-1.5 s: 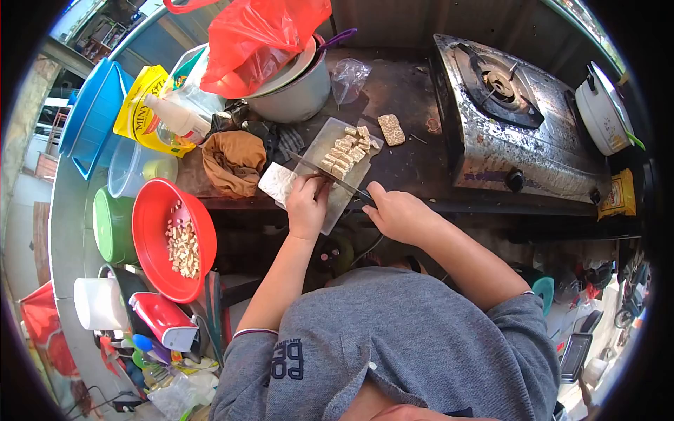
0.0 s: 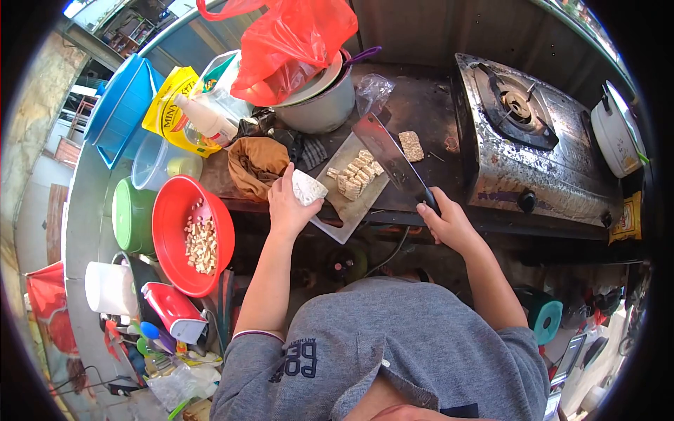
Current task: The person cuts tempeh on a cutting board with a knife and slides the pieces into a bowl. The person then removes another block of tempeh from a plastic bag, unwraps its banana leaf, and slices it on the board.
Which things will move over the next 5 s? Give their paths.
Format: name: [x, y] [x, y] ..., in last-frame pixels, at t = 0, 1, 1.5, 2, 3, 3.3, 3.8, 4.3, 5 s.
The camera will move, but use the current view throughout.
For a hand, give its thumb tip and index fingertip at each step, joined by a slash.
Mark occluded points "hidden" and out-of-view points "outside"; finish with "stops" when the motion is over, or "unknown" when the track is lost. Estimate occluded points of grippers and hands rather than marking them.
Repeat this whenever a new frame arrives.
cleaver knife with black handle: [394, 161] [408, 164] [411, 167] [408, 168] [261, 181] [177, 225] [197, 227] [453, 129] [416, 152]
translucent plastic cutting board: [348, 186] [348, 186] [351, 192] [347, 196] [236, 233] [162, 278] [148, 265] [295, 226] [357, 190]
chopped tempeh pieces: [356, 175] [356, 175] [365, 174] [360, 177] [235, 203] [163, 256] [189, 259] hidden hidden
white tempeh block: [306, 188] [288, 168] stops
left hand: [318, 202]/[290, 165] [311, 219]/[290, 210] [336, 225]/[335, 202] [332, 235]/[326, 199] [237, 287]/[212, 254] [170, 312]/[154, 286] [157, 285]/[144, 269] [254, 278]/[256, 237] [316, 203]/[276, 183]
right hand: [419, 206]/[422, 200] [425, 197]/[436, 190] [427, 201]/[437, 197] [426, 205]/[435, 197] [309, 222]/[315, 200] [211, 240]/[218, 223] [229, 247]/[238, 233] [437, 210]/[437, 185] [423, 204]/[422, 191]

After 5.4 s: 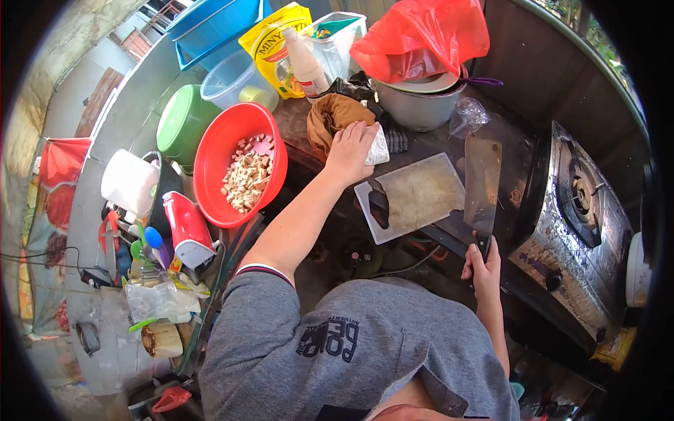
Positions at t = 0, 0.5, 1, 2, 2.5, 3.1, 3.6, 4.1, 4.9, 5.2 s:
cleaver knife with black handle: [481, 195] [465, 206] [449, 198] [439, 190] [442, 193] [435, 190] [439, 189] [429, 191] [432, 195] [425, 194]
white tempeh block: [375, 146] [427, 200] [430, 199] [432, 198] [427, 198] [428, 199] [425, 199] stops
left hand: [369, 166]/[376, 125] [426, 219]/[426, 178] [428, 216]/[433, 193] [431, 216]/[435, 192] [430, 214]/[431, 195] [429, 213]/[431, 193] [428, 214]/[430, 195] [428, 215]/[429, 195] [419, 214]/[422, 195] [421, 215]/[423, 194]
right hand: [472, 244]/[473, 233] [471, 257]/[478, 246] [464, 251]/[474, 247] [450, 228]/[459, 227] [458, 243]/[468, 241] [447, 227]/[455, 224] [455, 235]/[464, 232] [441, 231]/[450, 229] [446, 244]/[456, 239] [438, 233]/[446, 230]

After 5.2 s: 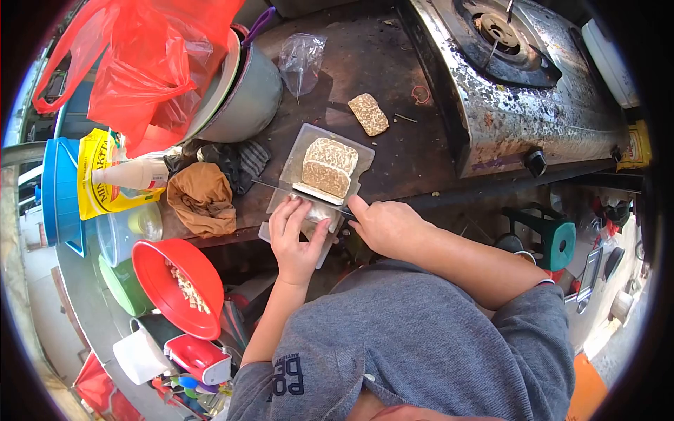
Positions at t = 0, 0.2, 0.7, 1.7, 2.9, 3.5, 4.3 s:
cleaver knife with black handle: [311, 200] [316, 178] [308, 211] [309, 214] [306, 218] [313, 193] [301, 220]
left hand: [327, 221]/[308, 205] [326, 221]/[308, 206] [325, 224]/[308, 211] [324, 222]/[306, 214] [305, 211]/[286, 205] stops
right hand: [357, 227]/[365, 212] [356, 206]/[368, 200] [367, 247]/[377, 231] [367, 251]/[378, 234] [365, 254]/[374, 235] [351, 221]/[362, 209] [357, 254]/[370, 241]

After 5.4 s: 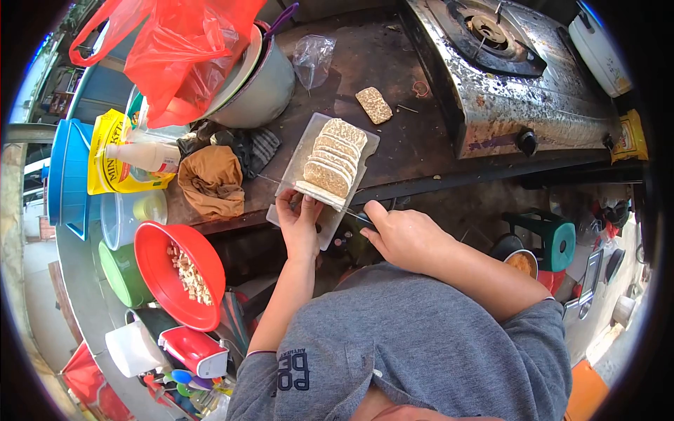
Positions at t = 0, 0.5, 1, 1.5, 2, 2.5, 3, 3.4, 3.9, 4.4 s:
cleaver knife with black handle: [314, 198] [313, 197] [316, 180] [335, 144] [395, 150] [348, 184] [363, 167] [353, 180] [339, 186] [330, 187]
white tempeh block: [319, 195] [319, 193] [312, 201] [320, 185] [331, 176] [319, 188] [319, 185] [322, 191] [319, 189] [316, 190]
left hand: [309, 192]/[296, 187] [307, 193]/[295, 188] [304, 205]/[288, 190] [315, 199]/[289, 175] [317, 199]/[330, 157] [317, 216]/[310, 191] [317, 207]/[315, 166] [324, 210]/[314, 180] [325, 202]/[300, 173] [327, 203]/[300, 178]
right hand: [367, 233]/[381, 221] [360, 227]/[372, 217] [352, 209]/[364, 197] [376, 190]/[387, 178] [434, 206]/[437, 195] [396, 214]/[405, 202] [403, 206]/[415, 196] [396, 216]/[409, 204] [382, 221]/[395, 211] [378, 225]/[392, 213]

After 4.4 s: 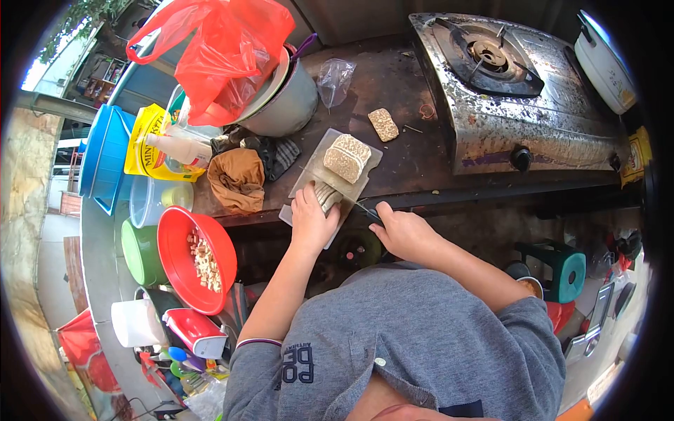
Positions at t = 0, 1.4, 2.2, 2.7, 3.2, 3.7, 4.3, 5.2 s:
cleaver knife with black handle: [335, 191] [323, 184] [314, 199] [312, 200] [317, 189] [350, 177] [352, 183] [334, 191]
left hand: [334, 207]/[313, 182] [320, 189]/[307, 175] [315, 183]/[302, 170] [313, 184]/[302, 173] [313, 184]/[301, 174] [306, 200]/[320, 174] [317, 205]/[318, 180] [330, 202]/[309, 176]
right hand: [374, 228]/[388, 219] [351, 224]/[364, 218] [343, 241]/[357, 232] [339, 240]/[353, 233] [340, 220]/[350, 212] [372, 227]/[386, 216] [380, 218]/[393, 211] [366, 231]/[380, 224]

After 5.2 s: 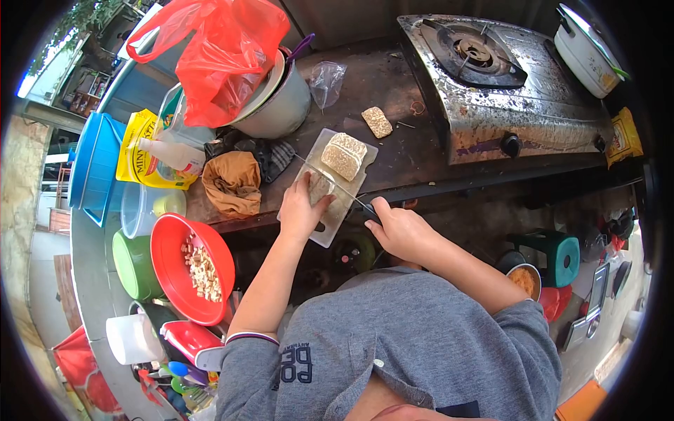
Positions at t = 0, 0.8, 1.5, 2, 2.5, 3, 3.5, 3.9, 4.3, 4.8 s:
cleaver knife with black handle: [336, 185] [331, 183] [332, 183] [326, 190] [323, 196] [323, 193] [320, 196] stops
white tempeh block: [318, 188] [313, 190] [313, 191] [312, 195] [310, 196] [308, 198] [306, 200] [304, 200] [303, 200] [307, 195]
left hand: [329, 199]/[307, 174] [321, 197]/[310, 177] [316, 197]/[308, 182] [316, 198]/[308, 184] [312, 200]/[307, 186] [308, 202]/[302, 191] [308, 201]/[303, 190] [309, 201]/[302, 194] [307, 201]/[298, 193] [308, 195]/[300, 188]
right hand: [370, 222]/[383, 215] [366, 221]/[378, 211] [361, 219]/[374, 210] [356, 222]/[367, 214] [352, 230]/[365, 221] [350, 226]/[363, 215] [348, 226]/[360, 217] [344, 231]/[358, 221] stops

